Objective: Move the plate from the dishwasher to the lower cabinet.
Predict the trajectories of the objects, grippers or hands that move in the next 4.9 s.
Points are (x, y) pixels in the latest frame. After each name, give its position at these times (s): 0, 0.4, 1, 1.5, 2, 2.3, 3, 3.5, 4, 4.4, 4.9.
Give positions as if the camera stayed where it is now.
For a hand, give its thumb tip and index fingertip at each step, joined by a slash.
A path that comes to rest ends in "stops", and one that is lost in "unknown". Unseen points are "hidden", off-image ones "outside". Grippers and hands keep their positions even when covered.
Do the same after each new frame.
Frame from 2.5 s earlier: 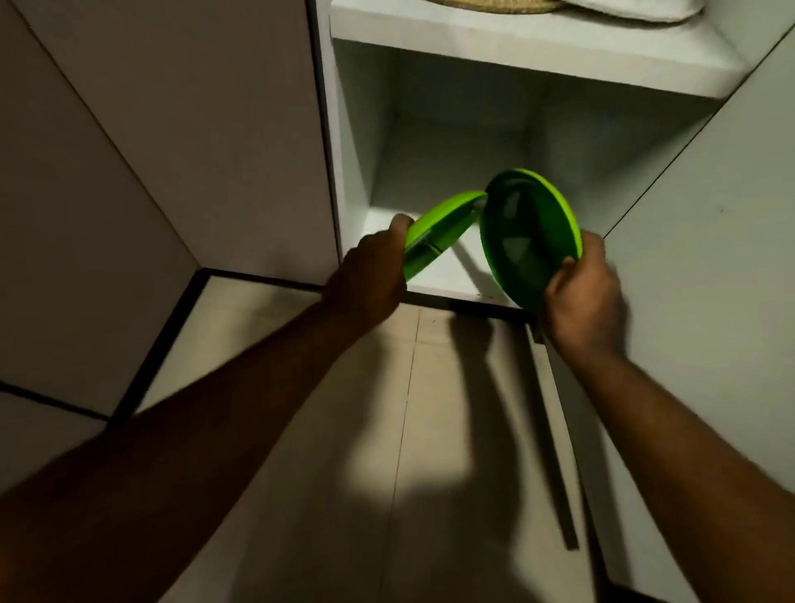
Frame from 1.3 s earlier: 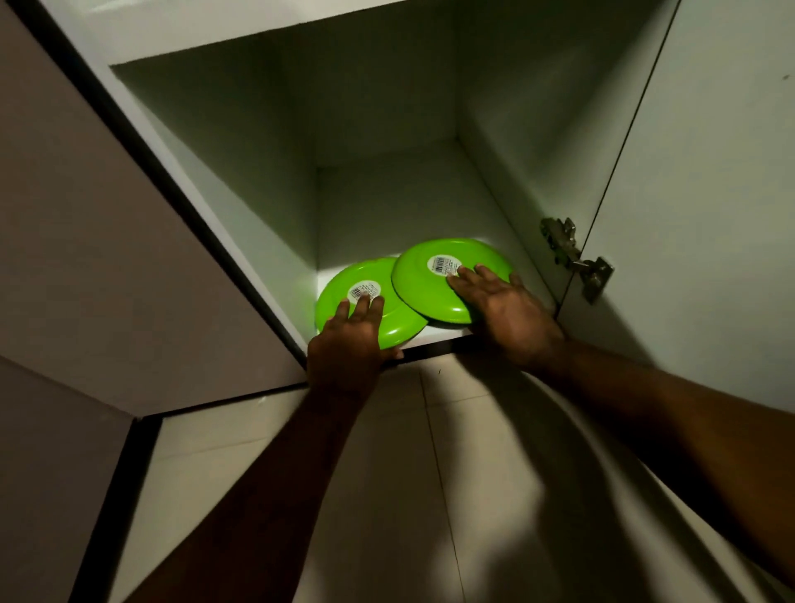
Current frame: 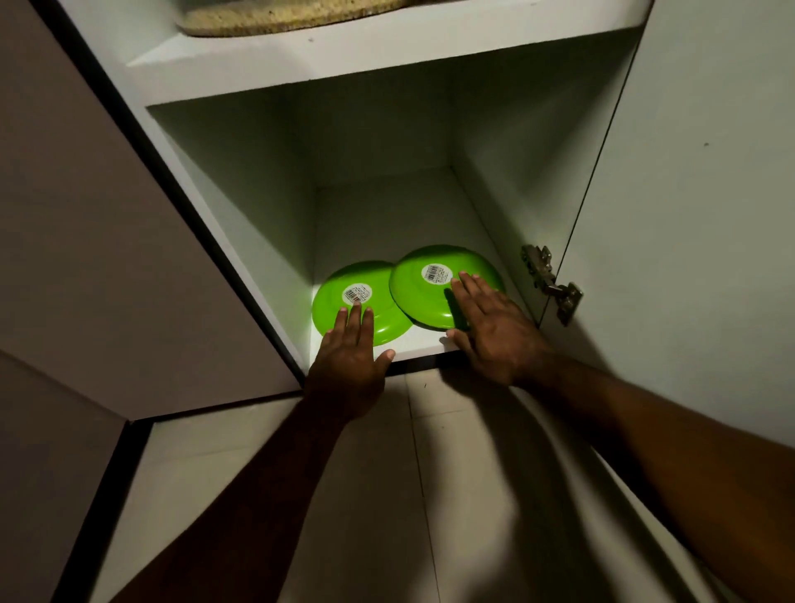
cabinet door with black handle: (696, 236) (696, 236) (696, 236) (696, 236) (696, 236) (696, 236) (711, 230) (708, 217) (674, 129) (606, 70) (442, 19)
left hand: (394, 351)/(368, 316) (400, 456)/(359, 409) unknown
right hand: (450, 328)/(457, 277) (484, 406)/(494, 348) unknown

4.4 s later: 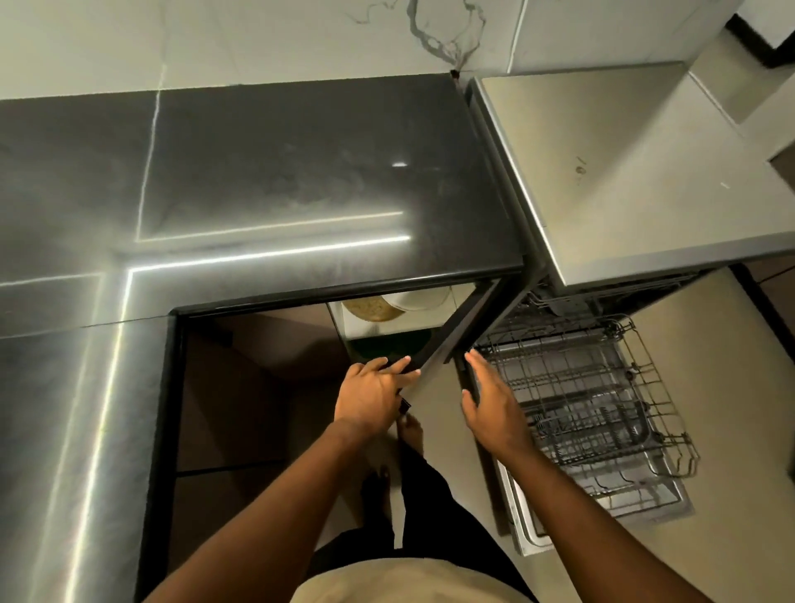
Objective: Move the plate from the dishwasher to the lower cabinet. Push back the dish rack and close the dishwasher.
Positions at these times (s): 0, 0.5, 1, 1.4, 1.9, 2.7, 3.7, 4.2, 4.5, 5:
cabinet door with black handle: (445, 342) (414, 337) (396, 325) (385, 333) (383, 330) (382, 326) (409, 321) stops
left hand: (406, 394)/(419, 354) (380, 358)/(328, 280) (364, 328)/(322, 252) (350, 316)/(328, 252) (331, 298)/(325, 251) (346, 317)/(326, 254) (421, 442)/(409, 377) outside/(549, 529) outside/(616, 583) outside/(641, 546)
right hand: (465, 392)/(469, 352) (423, 337)/(432, 271) (413, 310)/(407, 248) (410, 295)/(405, 248) (411, 269)/(402, 243) (413, 296)/(404, 248) (475, 444)/(490, 389) (606, 602)/(637, 548) outside outside/(741, 590)

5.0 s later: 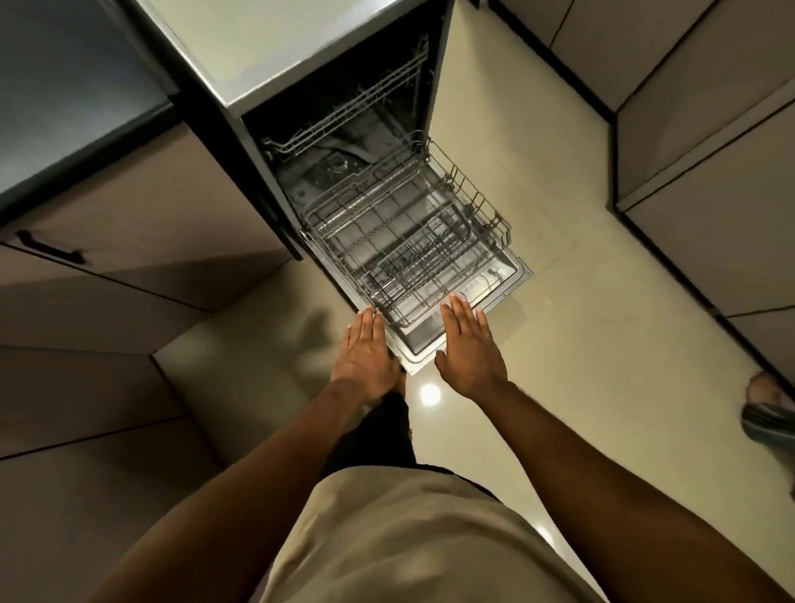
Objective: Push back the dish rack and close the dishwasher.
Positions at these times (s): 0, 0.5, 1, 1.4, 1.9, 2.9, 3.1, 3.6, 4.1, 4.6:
left hand: (398, 353)/(376, 308) (410, 307)/(394, 271) (493, 306)/(464, 275) (508, 331)/(473, 305) (523, 329)/(488, 314) (451, 307)/(438, 286) (437, 296)/(426, 272) (419, 269)/(408, 245) (406, 254)/(393, 227) (392, 235)/(381, 212)
right hand: (437, 347)/(448, 297) (479, 302)/(478, 255) (537, 274)/(519, 237) (545, 292)/(526, 255) (549, 296)/(531, 263) (476, 287)/(472, 257) (465, 271)/(461, 244) (445, 246)/(440, 219) (431, 227)/(425, 203) (419, 211)/(412, 187)

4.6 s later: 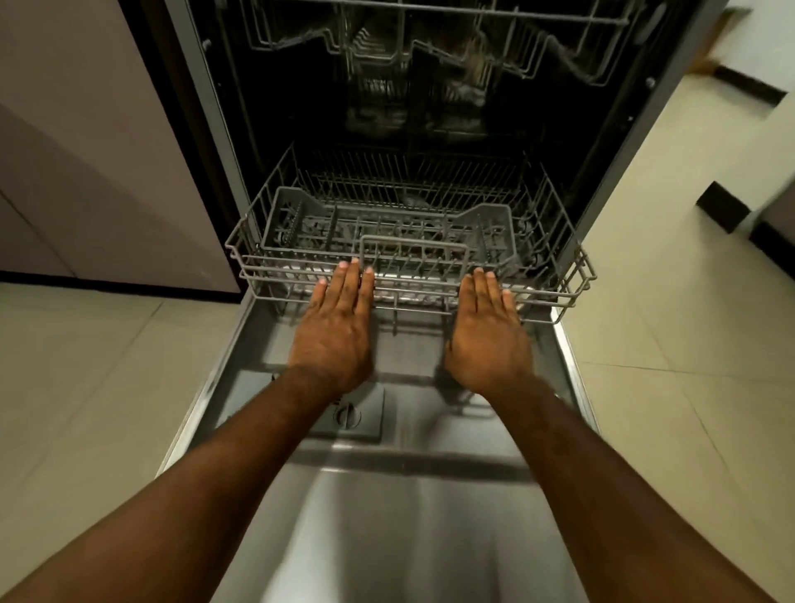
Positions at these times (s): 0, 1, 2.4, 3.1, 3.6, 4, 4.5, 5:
steel dishwasher door: (397, 460) (397, 460) (397, 460) (397, 460) (397, 460) (395, 561) (397, 568) (394, 502)
left hand: (360, 335)/(364, 261) (365, 278)/(377, 219) (380, 268)/(372, 200) (349, 555)/(298, 453) outside outside outside outside
right hand: (456, 330)/(472, 267) (459, 276)/(466, 221) (436, 281)/(461, 214) (413, 516)/(462, 436) outside outside outside outside

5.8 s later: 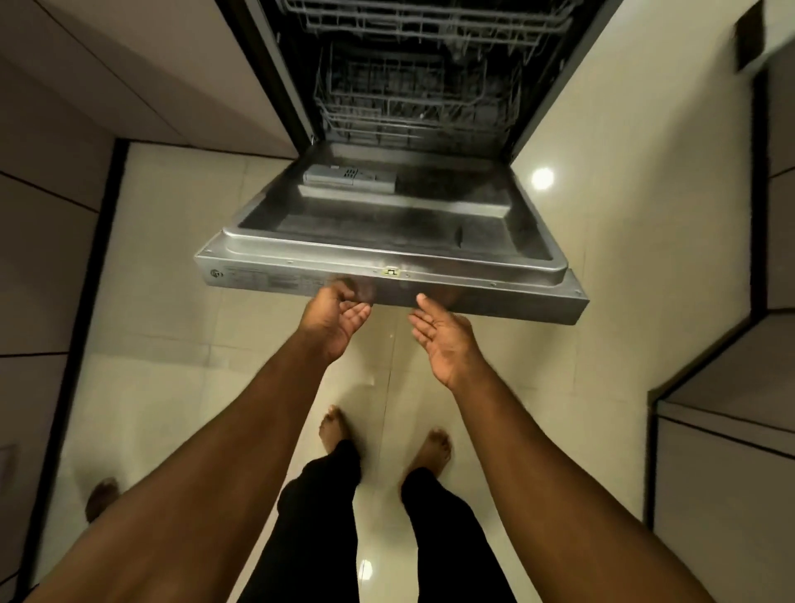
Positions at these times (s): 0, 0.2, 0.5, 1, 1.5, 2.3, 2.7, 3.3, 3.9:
steel dishwasher door: (400, 224) (399, 209) (399, 181) (407, 136) (415, 54) (421, 33) (424, 39) stops
left hand: (353, 298)/(360, 293) (357, 266)/(361, 264) (354, 214)/(356, 220) (351, 106)/(352, 114) outside/(344, 22) outside outside outside outside
right hand: (415, 301)/(413, 303) (418, 283)/(425, 294) (431, 237)/(443, 259) (460, 105)/(501, 139) outside outside outside outside outside

